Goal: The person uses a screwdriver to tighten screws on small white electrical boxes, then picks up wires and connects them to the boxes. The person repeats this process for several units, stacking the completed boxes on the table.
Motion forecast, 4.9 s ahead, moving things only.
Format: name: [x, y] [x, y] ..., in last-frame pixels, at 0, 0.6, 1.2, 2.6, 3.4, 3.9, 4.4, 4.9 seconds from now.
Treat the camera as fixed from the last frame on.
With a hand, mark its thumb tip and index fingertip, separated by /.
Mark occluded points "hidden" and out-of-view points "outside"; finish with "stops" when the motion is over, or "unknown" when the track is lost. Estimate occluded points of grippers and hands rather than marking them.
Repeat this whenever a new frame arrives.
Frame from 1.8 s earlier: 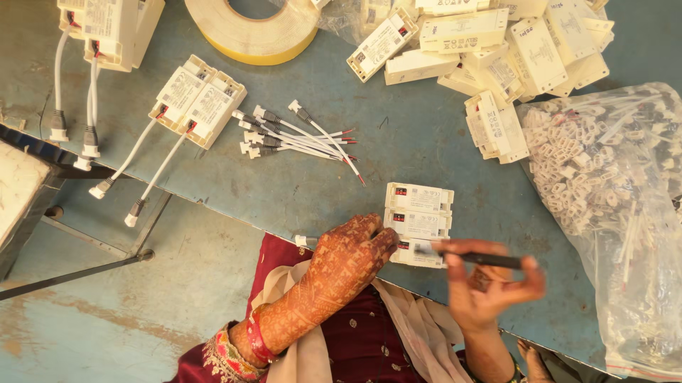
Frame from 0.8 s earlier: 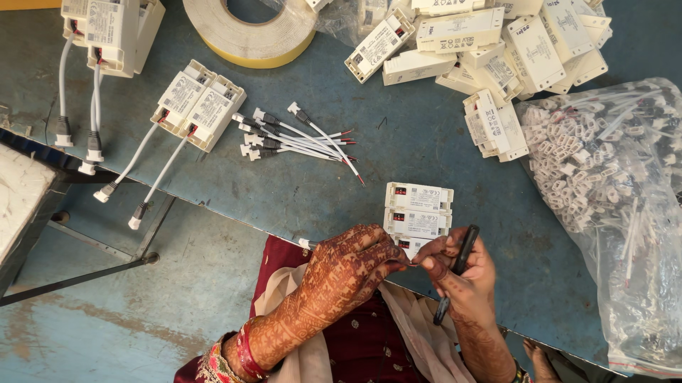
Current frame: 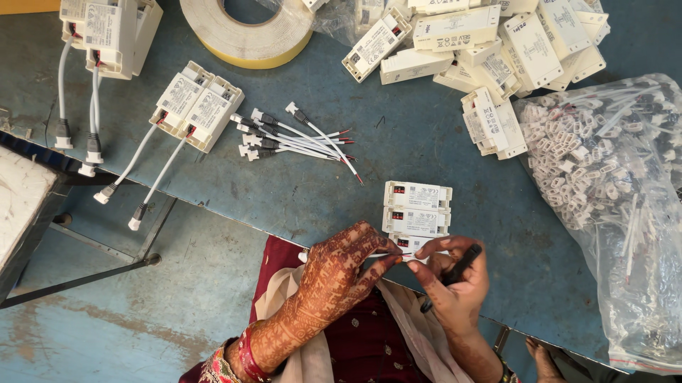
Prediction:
black screwdriver: [452, 277] [456, 277] [457, 274] [485, 269] [468, 264] [462, 291] [455, 292] [464, 285]
short white cable with connector: [358, 255] [356, 256] [355, 257] [346, 249] [349, 246] [352, 261] stops
left hand: [391, 262]/[392, 250] [388, 259]/[392, 245] [387, 259]/[390, 244] [388, 247]/[386, 242] [392, 250]/[396, 234] [390, 275]/[400, 258] [395, 277]/[401, 257] [386, 267]/[390, 249]
right hand: [415, 265]/[445, 245] [423, 261]/[453, 248] [420, 262]/[448, 249] [574, 297]/[485, 291] [541, 296]/[466, 284] [423, 261]/[427, 248] [415, 263]/[423, 256] [424, 261]/[435, 252]

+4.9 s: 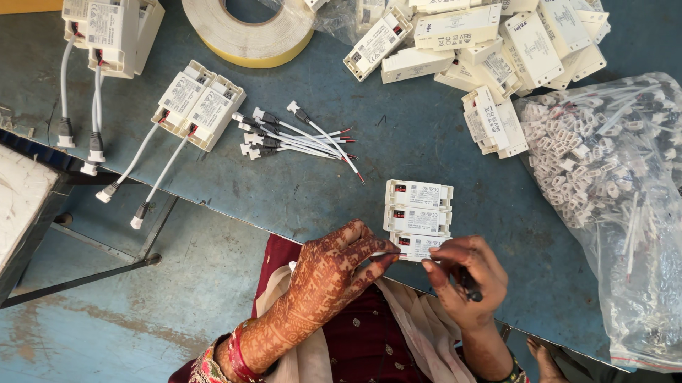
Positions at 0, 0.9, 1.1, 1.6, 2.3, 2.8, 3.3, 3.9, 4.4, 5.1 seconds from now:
black screwdriver: [465, 283] [459, 289] [459, 289] [507, 281] [482, 274] [476, 274] [473, 272] [460, 263] stops
short white cable with connector: [352, 259] [358, 267] [359, 267] [337, 245] [346, 243] [346, 244] stops
left hand: [387, 265]/[391, 248] [391, 276]/[404, 261] [393, 273]/[407, 259] [374, 251]/[387, 238] [384, 245]/[386, 236] [379, 248]/[385, 237] [382, 247]/[384, 239] [385, 246]/[385, 238] stops
right hand: [425, 260]/[436, 251] [423, 260]/[429, 256] [425, 261]/[432, 255] [515, 295]/[494, 266] [578, 303]/[485, 298] [567, 309]/[478, 294] [560, 307]/[473, 293] [544, 291]/[465, 282] [538, 290]/[463, 281] [538, 289]/[462, 280]

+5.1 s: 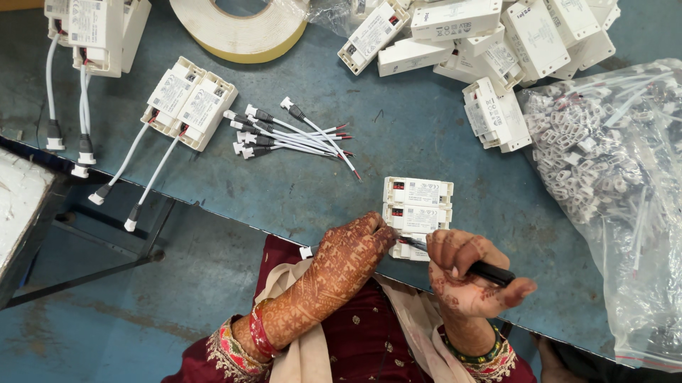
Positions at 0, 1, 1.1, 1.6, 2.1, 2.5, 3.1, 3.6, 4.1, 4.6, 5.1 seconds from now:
black screwdriver: [458, 260] [454, 260] [454, 261] [451, 268] [450, 274] [451, 280] [456, 283] [466, 287] [460, 293] [533, 282] [510, 282]
left hand: [387, 247]/[388, 237] [388, 246]/[392, 234] [388, 245]/[392, 233] [388, 247]/[392, 234] [389, 254]/[395, 239] [388, 263]/[394, 247] [390, 265]/[396, 252] [391, 260]/[397, 244] [396, 257]/[404, 242] [390, 246]/[398, 232] [391, 255]/[400, 240]
right hand: [540, 286]/[463, 277] [518, 281]/[453, 274] [517, 280]/[454, 276] [508, 288]/[450, 280] [510, 301]/[450, 286] [515, 318]/[453, 294] [524, 318]/[457, 299] [538, 321]/[468, 298] [523, 318]/[459, 303] [632, 316]/[530, 297] [561, 319]/[482, 287]

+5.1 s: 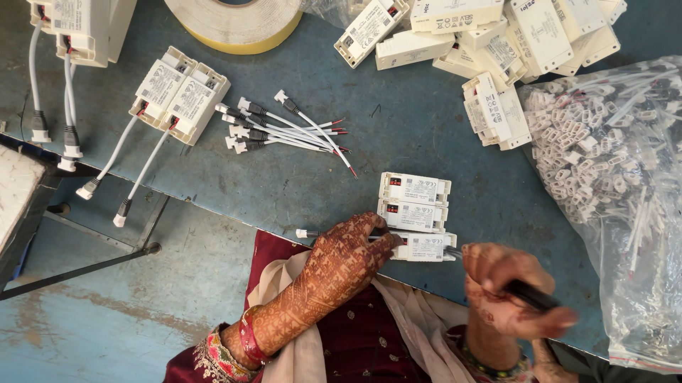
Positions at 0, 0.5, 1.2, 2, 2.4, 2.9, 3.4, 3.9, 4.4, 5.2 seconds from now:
black screwdriver: [505, 282] [445, 266] [437, 267] [444, 258] [460, 252] [500, 248] [490, 252] [476, 244] [473, 238] [460, 247]
white electrical box: [423, 247] [414, 248] [410, 249] [417, 245] [427, 245] [396, 243] [362, 215] [200, 96] [207, 90] [172, 84]
short white cable with connector: [347, 236] [343, 238] [339, 238] [350, 225] [352, 237] [318, 259] [309, 286] [149, 180] [164, 173] [100, 147]
left hand: [387, 253]/[395, 238] [384, 270]/[392, 239] [379, 266]/[380, 240] [369, 242]/[373, 223] [404, 256]/[422, 225] [372, 264]/[379, 225] [328, 221]/[342, 229] [213, 123]/[173, 109] [217, 115]/[182, 101] [371, 221]/[375, 156]
right hand: [556, 320]/[477, 286] [412, 265]/[429, 234] [407, 266]/[423, 236] [420, 258]/[434, 233] [433, 257]/[440, 233] [463, 237]/[475, 223] [457, 237]/[465, 225] [449, 234]/[455, 220] [447, 231]/[454, 217] [431, 240]/[443, 227]

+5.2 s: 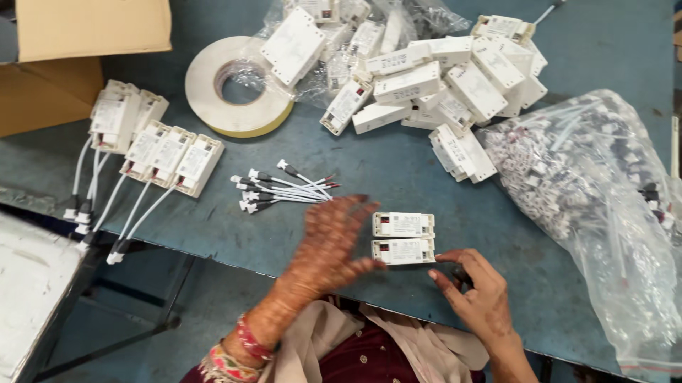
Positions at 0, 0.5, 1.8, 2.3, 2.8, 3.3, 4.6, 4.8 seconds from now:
black screwdriver: [462, 277] [460, 267] [442, 287] [435, 297] [439, 299] [487, 292] [447, 275] [445, 273]
white electrical box: [404, 251] [409, 258] [407, 269] stops
white electrical box: [403, 224] [410, 232] [410, 244] stops
short white cable with connector: [312, 184] [312, 184] [377, 320] [364, 292] [363, 290] [337, 255] stops
left hand: [375, 262]/[369, 201] [395, 278]/[413, 220] [392, 297]/[389, 286] [385, 290]/[386, 279] [389, 291]/[392, 290] [372, 276]/[376, 264] stops
right hand: [434, 273]/[443, 259] [441, 262]/[455, 255] [407, 283]/[406, 285] [407, 290]/[409, 290] [410, 290]/[408, 289] [575, 309]/[490, 316] [516, 283]/[451, 294] [511, 282]/[447, 293]

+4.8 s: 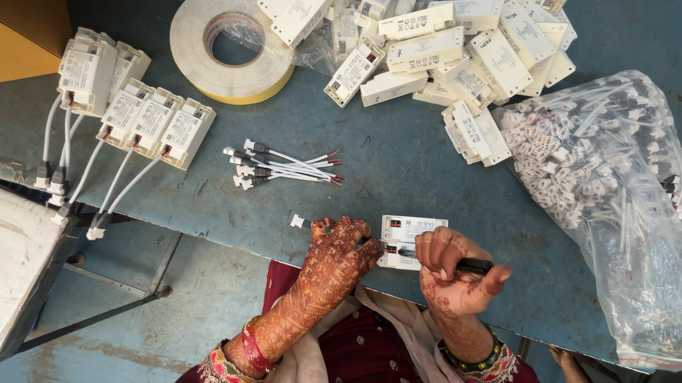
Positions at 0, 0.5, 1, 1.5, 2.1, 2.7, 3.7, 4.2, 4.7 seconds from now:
black screwdriver: [448, 260] [438, 260] [430, 268] [434, 280] [434, 287] [443, 268] [436, 284] [439, 259] [426, 266]
short white cable with connector: [338, 234] [340, 233] [341, 234] [344, 238] [346, 242] [341, 242] [347, 248] [341, 238] [342, 241]
left hand: [376, 259]/[379, 247] [373, 258]/[382, 246] [374, 261]/[382, 249] [376, 264]/[387, 253] [379, 265]/[385, 250] [381, 259]/[375, 249] [383, 271]/[383, 257] [382, 253]/[377, 241] [384, 256]/[379, 248]
right hand: [516, 272]/[448, 280] [505, 273]/[441, 279] [473, 277]/[430, 286] [475, 293]/[438, 297] [475, 295]/[437, 297] [501, 276]/[451, 286] [478, 302]/[441, 298] [499, 268]/[447, 275] [467, 280]/[430, 279]

